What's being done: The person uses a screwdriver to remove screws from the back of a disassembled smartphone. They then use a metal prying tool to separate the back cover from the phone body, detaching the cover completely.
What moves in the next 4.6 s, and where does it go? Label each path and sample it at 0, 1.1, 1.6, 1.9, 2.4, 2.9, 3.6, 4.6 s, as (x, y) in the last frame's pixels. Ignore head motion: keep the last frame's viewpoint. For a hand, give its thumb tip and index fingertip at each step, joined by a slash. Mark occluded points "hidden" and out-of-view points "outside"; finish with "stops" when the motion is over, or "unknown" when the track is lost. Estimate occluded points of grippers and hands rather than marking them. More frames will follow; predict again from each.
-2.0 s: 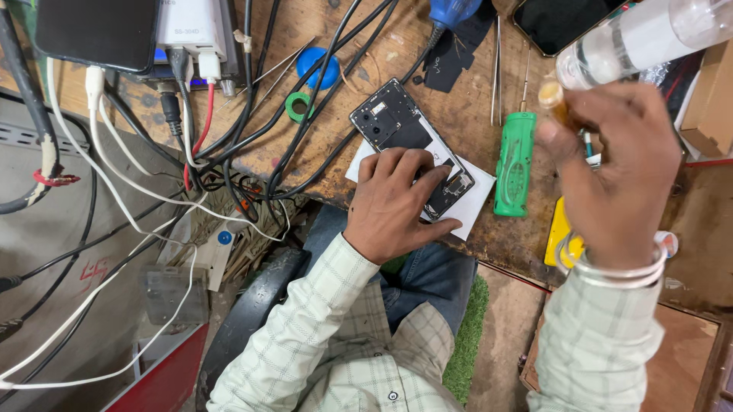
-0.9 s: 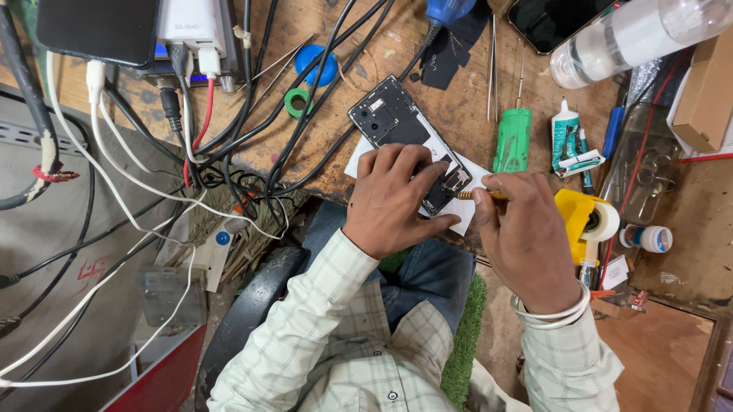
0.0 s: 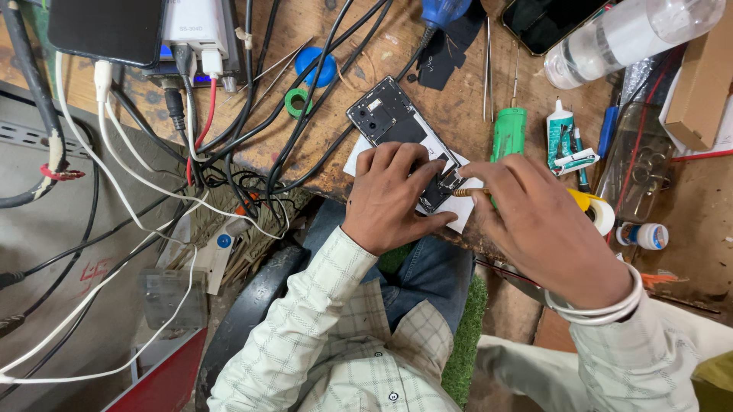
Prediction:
disassembled smartphone: (408, 147) (402, 144) (401, 146) (400, 147) (399, 144) (401, 144) (398, 141) (394, 141)
gold precision screwdriver: (472, 192) (490, 184) (498, 179) (484, 175) (442, 172) (497, 50) (471, 203) (442, 192)
left hand: (451, 221)/(441, 164) (447, 218)/(436, 161) (447, 219)/(436, 163) (446, 218)/(433, 164) (436, 215)/(433, 163) (442, 217)/(433, 162) (449, 226)/(430, 159) (439, 216)/(428, 159)
right hand: (479, 206)/(476, 171) (474, 183)/(553, 140) (479, 178)/(485, 177) (453, 196)/(484, 181) (444, 189)/(460, 170) (479, 75)/(502, 61) (453, 202)/(453, 190) (428, 199)/(452, 161)

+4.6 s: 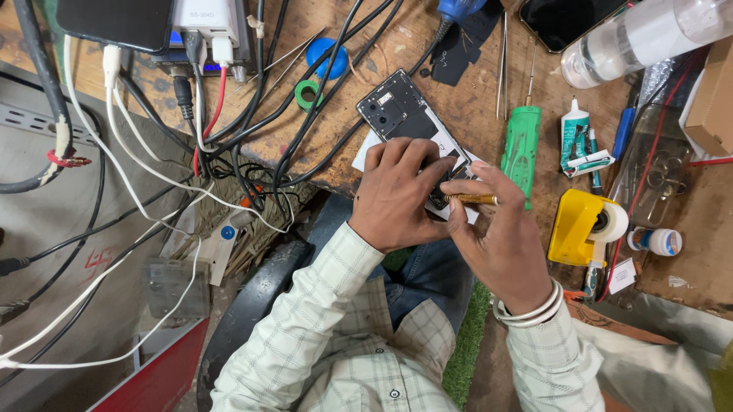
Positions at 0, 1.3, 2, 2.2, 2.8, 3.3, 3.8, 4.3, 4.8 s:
disassembled smartphone: (416, 140) (405, 136) (426, 140) (434, 138) (440, 143) (442, 144) (437, 146) (441, 141) (444, 143)
gold precision screwdriver: (471, 199) hidden (474, 186) (480, 187) (517, 185) (476, 194) (471, 189) (523, 176) (537, 91)
left hand: (461, 221)/(452, 160) (456, 212)/(444, 156) (459, 204)/(463, 160) (473, 206)/(472, 157) (482, 223)/(477, 165) (466, 217)/(480, 161) (464, 224)/(472, 154) (474, 235)/(476, 152) (475, 234)/(477, 152)
right hand: (454, 205)/(484, 166) (463, 206)/(466, 172) (458, 195)/(493, 172) (462, 194)/(504, 170) (497, 199)/(558, 174) (465, 218)/(510, 143) (460, 208)/(517, 118) (489, 192)/(564, 104) (515, 104)/(587, 25)

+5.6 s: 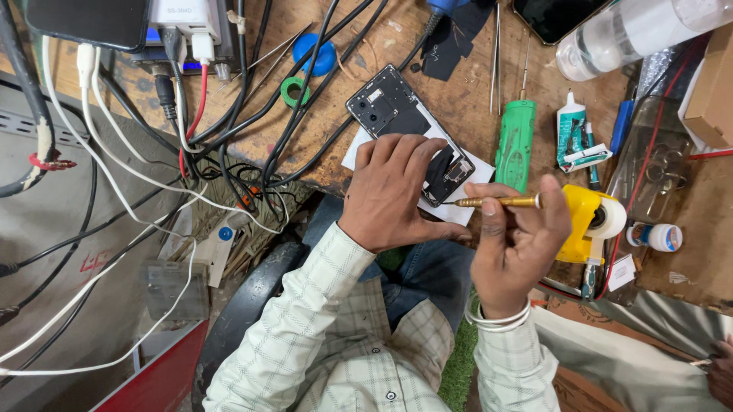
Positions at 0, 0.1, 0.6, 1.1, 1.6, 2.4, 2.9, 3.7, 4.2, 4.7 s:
gold precision screwdriver: (495, 203) (489, 205) (475, 209) (459, 203) hidden hidden hidden (470, 201) (472, 194) (480, 191)
left hand: (465, 236)/(440, 138) (464, 237)/(440, 139) (464, 234)/(436, 139) (464, 239)/(436, 136) (460, 234)/(437, 137) (497, 219)/(596, 280) (632, 335)/(675, 311) (439, 182)/(430, 157) (433, 175)/(430, 160) (431, 175)/(431, 163)
right hand: (490, 202)/(553, 178) (483, 203)/(534, 180) (469, 207)/(500, 180) (470, 217)/(481, 200) (460, 213)/(487, 197) (454, 216)/(456, 188) (450, 232)/(455, 183) (450, 207)/(494, 185) (457, 205)/(510, 183) (463, 204)/(513, 145)

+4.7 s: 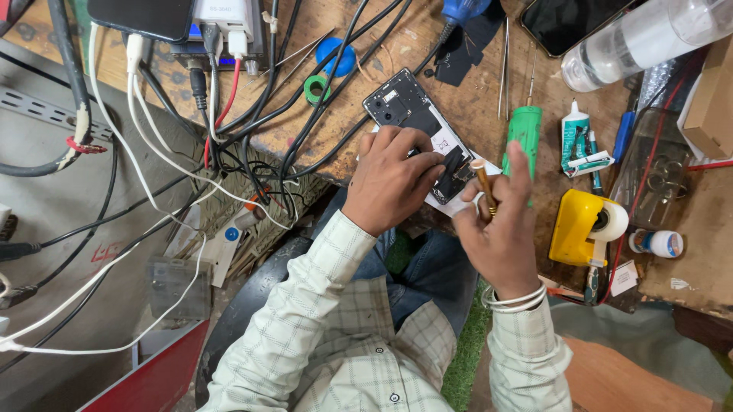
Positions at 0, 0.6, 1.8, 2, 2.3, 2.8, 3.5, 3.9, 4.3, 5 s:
gold precision screwdriver: (486, 190) (442, 174) (501, 84) (458, 158) (456, 161) (456, 175) (545, 109) (532, 82) (502, 61) (542, 98)
small black phone speaker module: (455, 176) (455, 176) (455, 176) (443, 180) (443, 181) (446, 181) (519, 101) (519, 75) (512, 77) (492, 83)
left hand: (439, 173)/(439, 161) (427, 179)/(433, 162) (416, 164)/(427, 139) (412, 161)/(425, 133) (417, 168)/(431, 136) (423, 176)/(435, 149) (423, 181)/(433, 152) (424, 183)/(435, 153) (423, 180)/(433, 151) (420, 177)/(433, 149)
right hand: (469, 203)/(520, 146) (438, 205)/(477, 125) (479, 115)/(490, 77) (450, 182)/(453, 149) (454, 177)/(452, 156) (466, 186)/(448, 163) (524, 116)/(532, 94) (508, 86)/(524, 75) (492, 65)/(501, 53) (504, 114)/(535, 125)

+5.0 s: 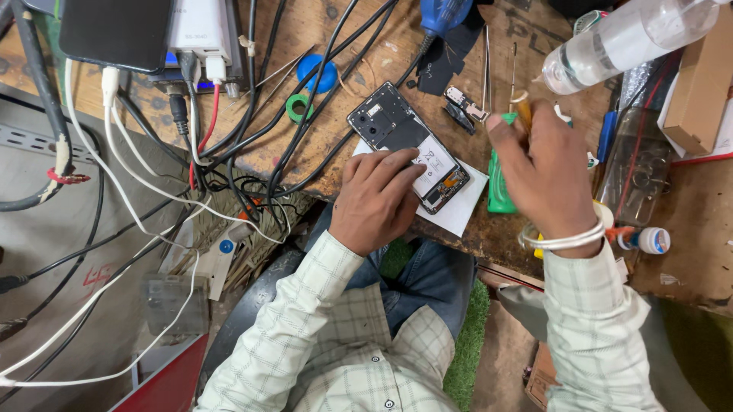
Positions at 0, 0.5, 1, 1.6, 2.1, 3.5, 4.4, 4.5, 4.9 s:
disassembled smartphone: (409, 148) (413, 148) (420, 162) (383, 169) (382, 175) (421, 175) (427, 195) stops
gold precision screwdriver: (526, 114) (467, 165) (498, 209) (521, 267) (508, 261) (518, 251) (522, 259) (521, 257) (516, 256)
left hand: (410, 192)/(422, 166) (396, 241)/(393, 219) (371, 183)/(419, 158) (341, 207)/(421, 158) (352, 231)/(422, 165) (419, 214)/(424, 155) (419, 250)/(442, 187) (415, 250)/(442, 187) (408, 252)/(437, 187)
right hand: (490, 131)/(520, 139) (419, 199)/(472, 167) (418, 220)/(492, 195) (464, 233)/(508, 257) (457, 228)/(499, 246) (443, 274)/(503, 240) (452, 287)/(512, 250) stops

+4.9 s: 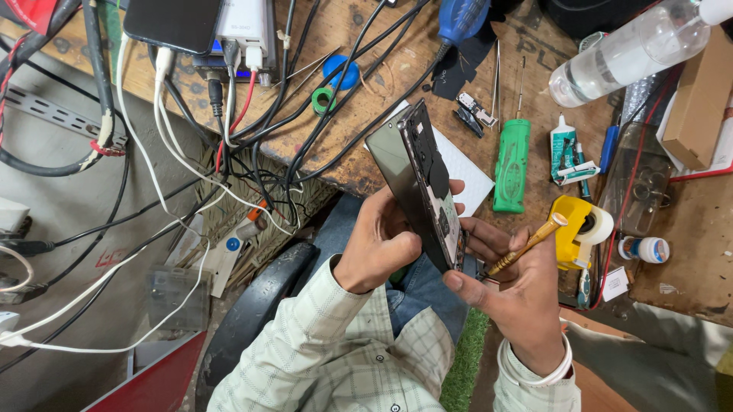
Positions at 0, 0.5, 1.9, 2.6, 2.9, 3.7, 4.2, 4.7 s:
disassembled smartphone: (431, 188) (431, 190) (389, 200) (415, 213) (419, 217) (434, 227) (443, 232) (438, 228)
gold precision screwdriver: (521, 248) (512, 243) (559, 152) (548, 152) stops
long metal tweezers (prying tool): (496, 85) (496, 85) (496, 85) (489, 93) (559, 78) (524, 128) (497, 142) (539, 191)
cracked black glass phone panel: (403, 188) (412, 182) (374, 201) (406, 221) (410, 225) (423, 238) (419, 251) (427, 250)
left hand: (414, 240)/(443, 177) (447, 234)/(426, 163) (405, 244)/(356, 173) (423, 256)/(373, 186) (420, 259)/(376, 190) (424, 265)/(393, 202) (424, 281)/(398, 202) (421, 266)/(401, 208)
right hand: (455, 278)/(512, 241) (465, 272)/(509, 238) (535, 170)/(537, 167) (486, 72)/(504, 76) (542, 104)/(554, 83) (499, 214)/(540, 197) (488, 215)/(505, 196) (500, 248)/(546, 251)

